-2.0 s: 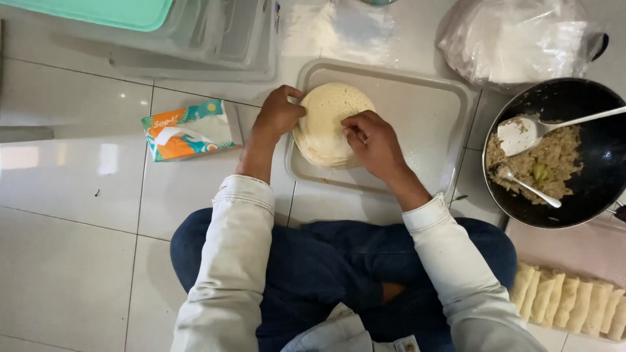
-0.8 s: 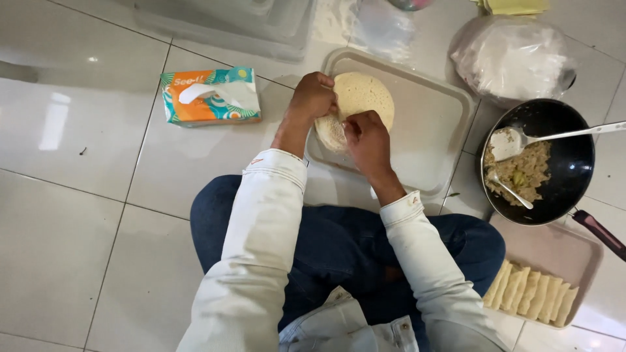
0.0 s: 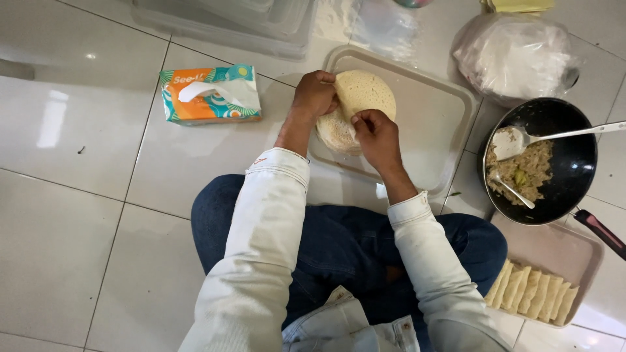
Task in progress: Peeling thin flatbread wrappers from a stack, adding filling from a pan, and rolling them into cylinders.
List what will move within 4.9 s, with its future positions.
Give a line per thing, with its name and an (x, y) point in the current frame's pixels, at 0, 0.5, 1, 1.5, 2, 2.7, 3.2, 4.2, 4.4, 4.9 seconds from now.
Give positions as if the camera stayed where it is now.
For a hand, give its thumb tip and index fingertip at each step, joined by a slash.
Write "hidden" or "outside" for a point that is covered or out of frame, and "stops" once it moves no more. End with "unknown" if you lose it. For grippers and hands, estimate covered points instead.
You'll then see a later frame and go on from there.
thin round flatbread wrapper: (365, 97) (352, 116) (352, 115) (351, 114) (352, 116) (356, 104) (361, 104) (369, 101) stops
left hand: (332, 92)/(334, 82) (342, 93)/(338, 83) (340, 97)/(337, 84) (338, 97)/(337, 86) (340, 101)/(340, 86) (327, 87)/(326, 82) (343, 79)/(344, 72) (362, 75)/(377, 53) (361, 75)/(377, 51) (363, 68)/(373, 52)
right hand: (357, 118)/(356, 119) (345, 85)/(351, 84) (347, 91)/(354, 76) (351, 96)/(357, 80) (348, 94)/(354, 80) (381, 96)/(384, 85) (405, 103)/(405, 94) (388, 73)/(376, 54) (381, 76)/(369, 64) (385, 74)/(385, 67)

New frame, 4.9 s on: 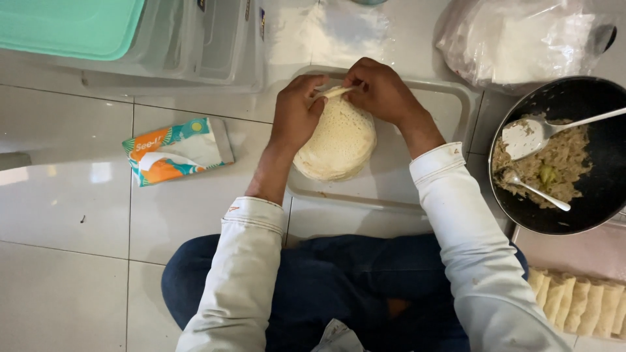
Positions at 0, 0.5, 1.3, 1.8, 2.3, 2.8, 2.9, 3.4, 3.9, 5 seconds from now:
left hand: (321, 97)/(327, 77) (324, 104)/(335, 91) (313, 105)/(329, 93) (317, 105)/(328, 93) (308, 96)/(321, 82) (316, 96)/(320, 80) (316, 97)/(320, 81) (307, 94)/(315, 78) (315, 97)/(319, 86) (306, 95)/(316, 84)
right hand: (349, 97)/(347, 90) (347, 100)/(348, 95) (352, 91)/(351, 88) (351, 92)/(350, 90) (351, 90)/(347, 84) (329, 101)/(327, 98) (331, 99)/(328, 96) (336, 104)/(330, 104) stops

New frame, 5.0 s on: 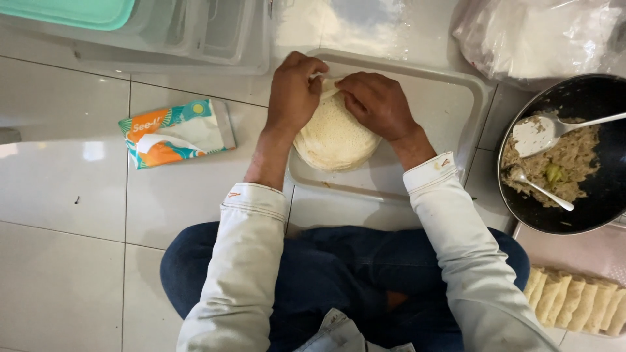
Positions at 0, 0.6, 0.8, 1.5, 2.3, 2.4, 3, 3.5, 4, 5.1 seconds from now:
thin round flatbread wrapper: (335, 125) (338, 126) (339, 126) (348, 130) (349, 148) (346, 148) (345, 134) (351, 130) (361, 132) (358, 99)
left hand: (315, 79)/(326, 68) (330, 92)/(330, 99) (331, 96)/(332, 98) (329, 107)/(330, 105) (329, 131)/(333, 124) (317, 129)/(320, 127) (336, 130)/(337, 122) (343, 139)/(343, 115) (341, 146)/(336, 138) (365, 116)/(359, 110)
right hand: (346, 89)/(341, 86) (348, 97)/(343, 77) (356, 90)/(347, 80) (360, 110)/(354, 103) (361, 145)/(359, 137) (363, 142)/(359, 135) (351, 129)/(345, 110) (366, 124)/(355, 112) (385, 124)/(369, 113) (378, 97)/(352, 69)

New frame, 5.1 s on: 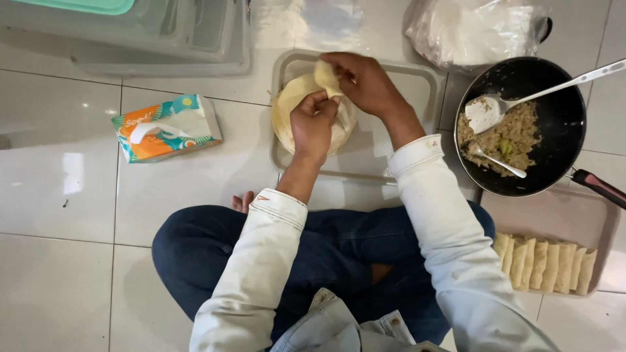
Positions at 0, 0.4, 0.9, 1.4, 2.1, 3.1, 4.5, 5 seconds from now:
thin round flatbread wrapper: (330, 83) (340, 97) (346, 96) (345, 74) (346, 80) (343, 81) (319, 78) (343, 73)
left hand: (336, 98)/(331, 94) (340, 85)/(334, 86) (317, 96)/(357, 81) (329, 74)/(328, 76) (329, 75)/(342, 71) (327, 71)/(342, 67) (305, 100)/(313, 97) (328, 74)/(338, 70)
right hand: (346, 80)/(321, 58) (345, 120)/(350, 106) (359, 103)/(353, 100) (358, 77)/(351, 71) (360, 84)/(348, 79) (363, 89)/(355, 81) (334, 75)/(331, 67) (359, 66)/(356, 61)

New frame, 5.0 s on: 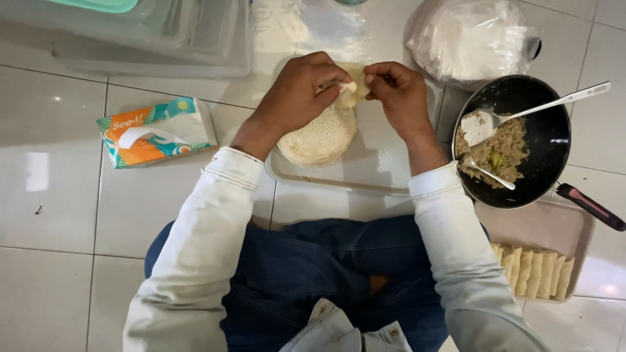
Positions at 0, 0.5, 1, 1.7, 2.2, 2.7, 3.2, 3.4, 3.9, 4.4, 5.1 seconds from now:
thin round flatbread wrapper: (353, 84) (419, 141) (447, 204) (401, 139) (402, 140) (405, 139) (435, 129) (408, 143) (413, 142) (412, 141) (405, 138)
left hand: (340, 86)/(350, 81) (396, 133)/(401, 127) (414, 184)/(418, 181) (373, 147)/(365, 123) (363, 149)/(367, 136) (373, 149)/(375, 134) (398, 147)/(393, 129) (379, 162)/(370, 144) (382, 147)/(376, 135) (383, 118)/(380, 115) (387, 107)/(389, 101)
right hand: (367, 78)/(365, 72) (434, 129)/(426, 116) (444, 192)/(439, 174) (405, 124)/(405, 118) (400, 132)/(406, 124) (407, 126)/(407, 122) (436, 106)/(437, 104) (419, 123)/(423, 114) (414, 124)/(424, 110) (413, 109)/(410, 105) (413, 129)/(420, 109)

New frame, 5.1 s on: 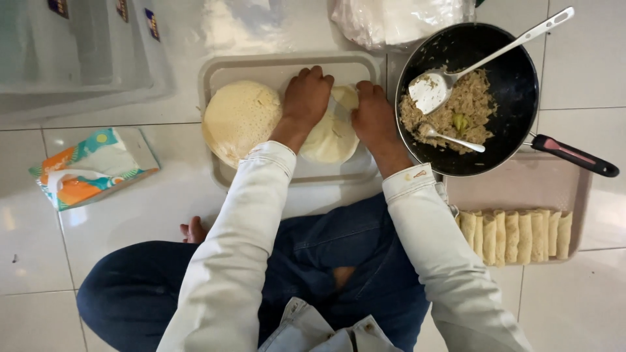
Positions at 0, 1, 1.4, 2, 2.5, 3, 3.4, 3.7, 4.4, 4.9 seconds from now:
thin round flatbread wrapper: (332, 125) (323, 124) (302, 137) (310, 134) stops
small torn wrapper scrap: hidden hidden (255, 99) (266, 98) (268, 93) (279, 90) (326, 93) (327, 99) (333, 110) (335, 114)
left hand: (325, 91)/(326, 84) (305, 78)/(317, 69) (250, 105)/(256, 91) (262, 95)/(266, 94) (266, 99)/(268, 85) (275, 96)/(273, 79) (325, 101)/(327, 69) (308, 102)/(319, 80) (323, 108)/(326, 96) (327, 108)/(330, 100)
right hand: (357, 109)/(360, 86) (361, 108)/(358, 102) (326, 106)/(323, 98) (321, 110)/(318, 101) (318, 108)/(313, 99) (304, 107)/(301, 89) (332, 90)/(332, 82) (334, 99)/(332, 88) (347, 117)/(342, 102) (346, 115)/(342, 106)

